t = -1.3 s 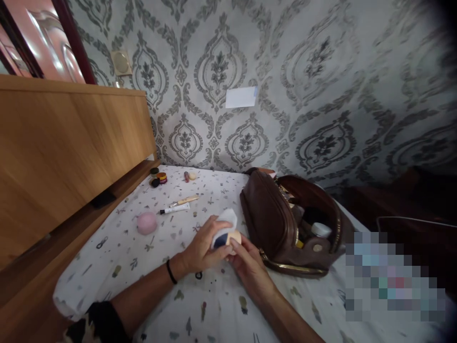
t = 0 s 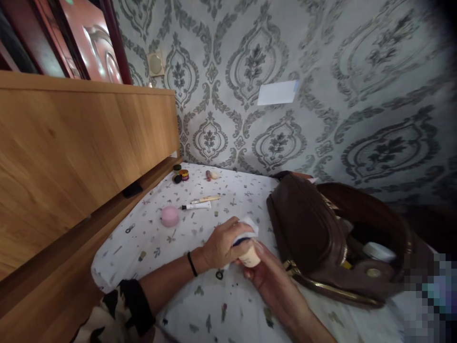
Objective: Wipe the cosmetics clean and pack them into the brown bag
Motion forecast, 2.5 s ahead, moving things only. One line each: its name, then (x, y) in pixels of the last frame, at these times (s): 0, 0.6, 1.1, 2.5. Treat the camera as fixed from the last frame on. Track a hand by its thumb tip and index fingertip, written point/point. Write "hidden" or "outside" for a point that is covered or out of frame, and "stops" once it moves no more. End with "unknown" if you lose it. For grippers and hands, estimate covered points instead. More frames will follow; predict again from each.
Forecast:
cream jar with blue lid: (247, 252) (260, 244) (258, 238) (257, 237)
white wipe: (247, 229) (259, 226) (235, 236) (237, 237)
left hand: (252, 242)/(256, 235) (249, 242)/(260, 241) (244, 225)/(240, 229) (257, 248)/(249, 224)
right hand: (254, 244)/(242, 242) (269, 243)/(255, 237) (265, 243)/(250, 237) (266, 242)/(261, 236)

